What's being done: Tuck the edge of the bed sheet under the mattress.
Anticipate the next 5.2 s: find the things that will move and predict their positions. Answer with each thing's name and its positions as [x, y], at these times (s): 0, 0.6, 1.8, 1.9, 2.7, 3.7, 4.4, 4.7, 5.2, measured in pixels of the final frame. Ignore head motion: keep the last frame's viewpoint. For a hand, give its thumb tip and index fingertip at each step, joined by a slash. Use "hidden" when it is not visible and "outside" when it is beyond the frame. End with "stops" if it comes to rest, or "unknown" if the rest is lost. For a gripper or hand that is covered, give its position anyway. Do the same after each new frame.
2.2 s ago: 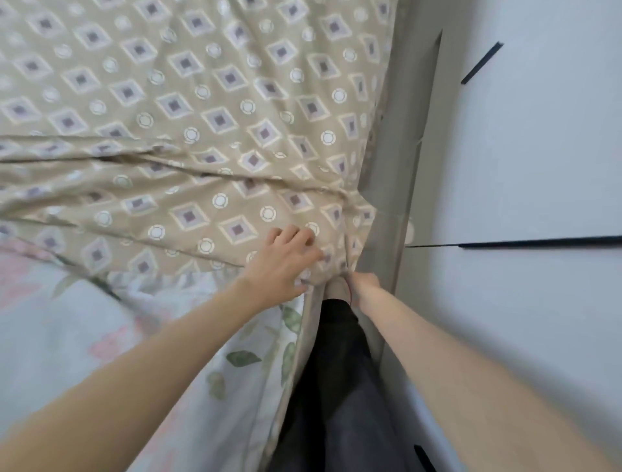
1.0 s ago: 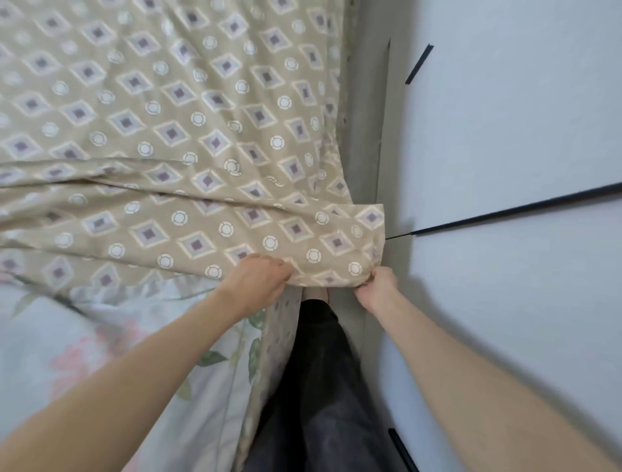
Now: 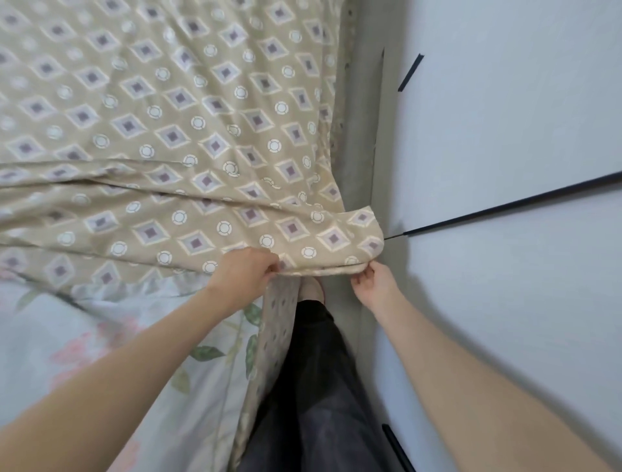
beige diamond-patterned bed sheet: [175, 141] [178, 147] [99, 108] [102, 109] [97, 126] [93, 132] [115, 140] [117, 139] [157, 149]
left hand: [276, 263]/[277, 265] [287, 279]/[288, 281] [125, 178]/[140, 170] [131, 171]/[140, 171] [190, 261]/[191, 253] [177, 271]/[191, 269] [225, 274]/[242, 274] [224, 275]/[244, 273] [274, 271]/[281, 267]
right hand: [362, 260]/[360, 254] [383, 266]/[377, 281] [223, 179]/[227, 183] [222, 179]/[227, 182] [216, 179]/[220, 182] [226, 171]/[231, 173] [274, 183]/[274, 185] [275, 176]/[274, 181] [312, 189]/[311, 194]

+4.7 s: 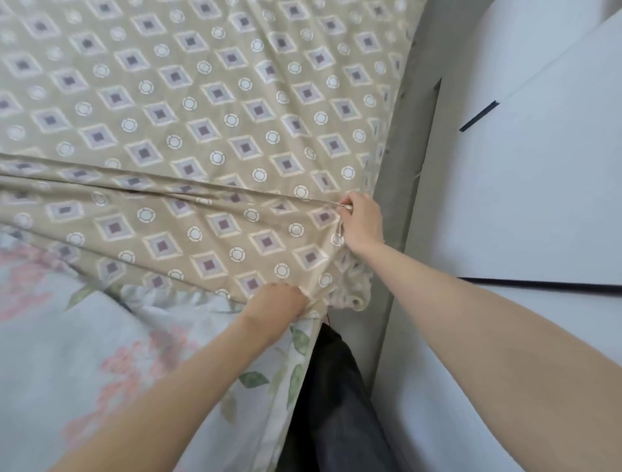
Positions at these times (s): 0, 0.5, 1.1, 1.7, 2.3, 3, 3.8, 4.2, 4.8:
beige diamond-patterned bed sheet: [199, 146] [231, 159] [240, 157] [154, 96] [103, 24] [100, 72] [110, 69] [116, 70] [144, 85]
left hand: [280, 299]/[298, 298] [327, 299]/[332, 296] [325, 311]/[335, 313] [231, 278]/[247, 264] [51, 231]/[44, 229] [10, 229]/[42, 236] outside/[30, 238] [16, 228]/[42, 239] [89, 259]/[113, 262]
right hand: [343, 204]/[340, 208] [375, 221]/[370, 225] [377, 224]/[367, 220] [291, 192]/[285, 193] [95, 164]/[100, 159] [73, 124]/[93, 138] [79, 100]/[100, 111] [99, 118]/[115, 120] [169, 139]/[188, 141]

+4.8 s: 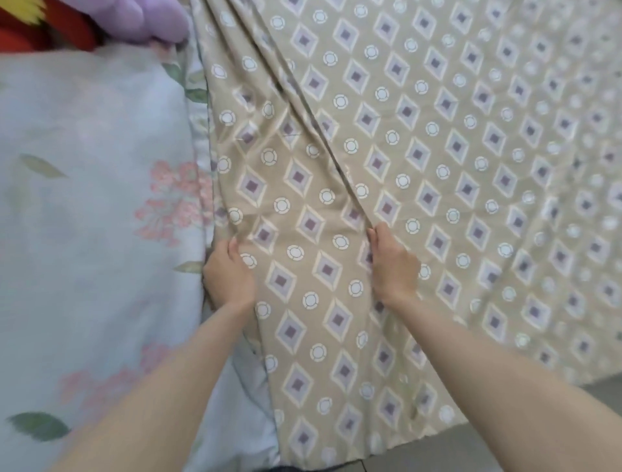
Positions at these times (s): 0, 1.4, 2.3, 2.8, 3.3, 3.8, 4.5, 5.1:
beige diamond-patterned bed sheet: [408, 195] [372, 221] [363, 243] [373, 261] [386, 277] [390, 285] [392, 281] [393, 295]
left hand: [226, 238]/[233, 252] [272, 361]/[262, 375] [294, 466]/outside outside outside outside outside outside
right hand: [371, 231]/[378, 243] [414, 374]/[408, 378] [426, 461]/[421, 448] outside outside outside outside outside

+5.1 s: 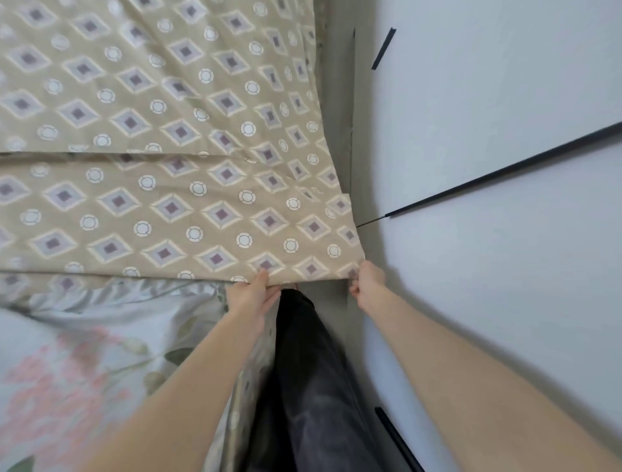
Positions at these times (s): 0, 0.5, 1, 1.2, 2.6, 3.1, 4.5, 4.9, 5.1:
beige diamond-patterned bed sheet: [170, 141] [138, 140] [42, 99] [39, 99] outside stops
left hand: [267, 271]/[268, 272] [257, 286]/[262, 291] [162, 252]/[149, 221] [147, 245]/[120, 208] unknown
right hand: [360, 274]/[354, 268] [340, 260]/[355, 248] [183, 160]/[179, 144] [149, 156]/[149, 148] unknown

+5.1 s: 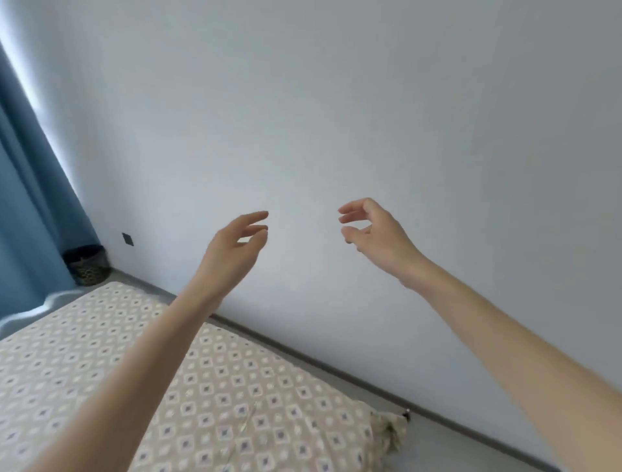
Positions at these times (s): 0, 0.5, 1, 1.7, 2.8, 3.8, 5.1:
left hand: [263, 231]/[272, 211] [342, 189]/[341, 176] [302, 190]/[297, 181] [205, 173]/[199, 167] [14, 171]/[1, 171] outside outside
right hand: [343, 226]/[339, 211] [398, 183]/[391, 174] [345, 180]/[340, 175] [226, 171]/[219, 167] [47, 169]/[40, 167] outside outside

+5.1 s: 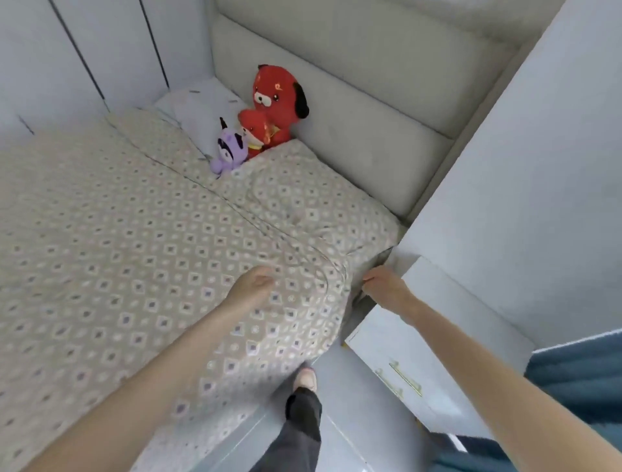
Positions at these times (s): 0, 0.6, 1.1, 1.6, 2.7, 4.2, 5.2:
beige diamond-patterned bed sheet: [136, 263] [136, 263] [176, 296] [174, 304] [151, 294] [128, 321] [129, 322]
left hand: [271, 280]/[275, 268] [301, 250]/[298, 250] [303, 268]/[300, 265] [306, 274]/[306, 267] [319, 264]/[317, 265] [288, 304]/[293, 301] [282, 291]/[286, 295]
right hand: [369, 287]/[362, 282] [351, 244]/[346, 239] [324, 248]/[318, 240] [323, 260]/[319, 255] [351, 260]/[341, 256] [323, 274]/[321, 274] [315, 269]/[313, 265]

